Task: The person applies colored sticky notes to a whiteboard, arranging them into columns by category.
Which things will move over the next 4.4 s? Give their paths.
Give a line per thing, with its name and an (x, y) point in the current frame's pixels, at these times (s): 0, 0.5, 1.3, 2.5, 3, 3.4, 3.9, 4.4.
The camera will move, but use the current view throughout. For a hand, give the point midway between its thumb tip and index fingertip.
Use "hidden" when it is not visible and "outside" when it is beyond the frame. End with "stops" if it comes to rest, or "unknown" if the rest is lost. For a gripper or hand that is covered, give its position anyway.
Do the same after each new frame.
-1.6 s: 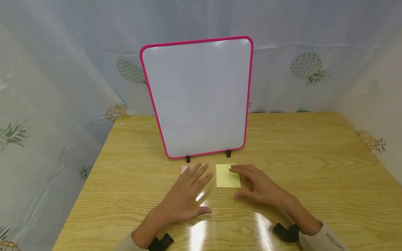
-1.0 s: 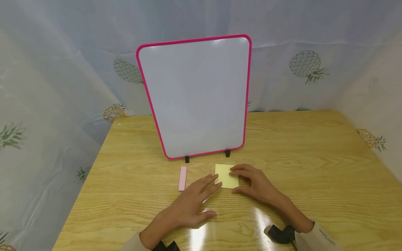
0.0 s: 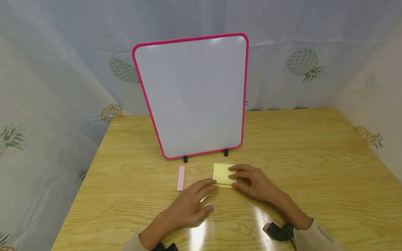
yellow square sticky note: (225, 174) (224, 173) (224, 169) (225, 162) (226, 160) (227, 158) (228, 157) (232, 152)
right hand: (232, 184) (233, 181) (235, 173) (236, 159) (237, 155) (238, 154) (241, 152) (246, 149)

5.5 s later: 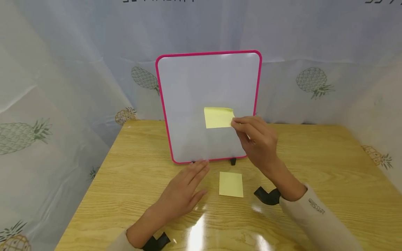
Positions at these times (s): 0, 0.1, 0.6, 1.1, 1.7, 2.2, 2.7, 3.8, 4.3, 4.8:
yellow square sticky note: (219, 118) (216, 114) (196, 100) (184, 91) stops
left hand: (209, 180) (203, 173) (178, 140) (167, 113) (173, 100) (175, 99) (174, 97) (169, 96) (183, 99) (184, 97)
right hand: (234, 126) (230, 122) (209, 106) (195, 97) (192, 94) (191, 94) (191, 96) (183, 92) (195, 91) (197, 92)

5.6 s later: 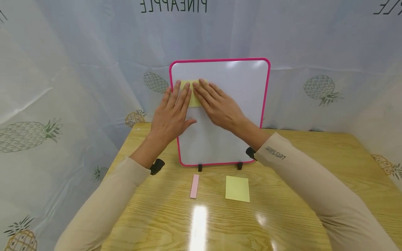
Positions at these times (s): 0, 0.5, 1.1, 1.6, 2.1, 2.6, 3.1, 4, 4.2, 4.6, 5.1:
left hand: (191, 104) (202, 102) (193, 102) (192, 104) (196, 103) unknown
right hand: (199, 96) (210, 97) (203, 97) (203, 100) (209, 99) (195, 96) (206, 97) (211, 97) (211, 99) (214, 121) (228, 143)

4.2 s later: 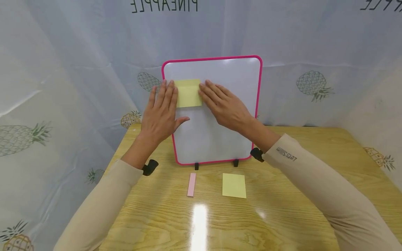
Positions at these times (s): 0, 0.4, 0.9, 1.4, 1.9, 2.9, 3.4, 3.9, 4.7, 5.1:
yellow square sticky note: (234, 185) (234, 185) (234, 185) (234, 185) (234, 185) (234, 185) (235, 182) (235, 181) (235, 179) (236, 177)
left hand: (181, 102) (191, 120) (206, 150) (217, 172) (224, 187) (227, 196) (228, 200) (230, 208) stops
right hand: (204, 98) (208, 119) (222, 142) (230, 161) (236, 181) (240, 194) (243, 190) (244, 188) (247, 183) (248, 179)

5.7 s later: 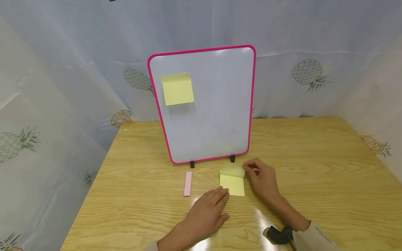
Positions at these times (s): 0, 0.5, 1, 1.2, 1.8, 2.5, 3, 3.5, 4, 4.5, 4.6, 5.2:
yellow square sticky note: (232, 171) (233, 167) (233, 165) (234, 165) (234, 164) (243, 156) (231, 151) (207, 144) (189, 137) (182, 128) (181, 127) (181, 125)
left hand: (230, 208) (232, 209) (232, 208) (232, 208) (232, 208) (232, 208) (230, 206) (198, 177) (171, 158) (165, 152) (164, 151) (163, 145)
right hand: (245, 168) (245, 164) (245, 162) (246, 162) (247, 160) (256, 156) (247, 156) (221, 153) (201, 146) (193, 138) (192, 136) (191, 135)

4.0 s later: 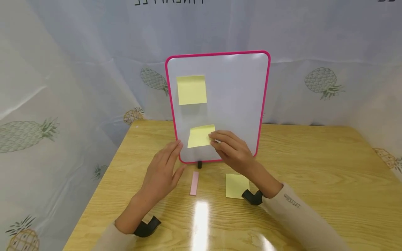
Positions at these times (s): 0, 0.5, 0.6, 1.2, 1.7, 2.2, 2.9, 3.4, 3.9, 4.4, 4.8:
yellow square sticky note: (202, 136) (195, 128) (194, 127) stops
left hand: (183, 156) (177, 149) (176, 149) (175, 143) (182, 136) stops
right hand: (213, 146) (205, 137) (204, 136) (203, 134) (202, 135) (202, 135) (203, 137) (196, 133) (191, 127) (194, 125) (205, 123)

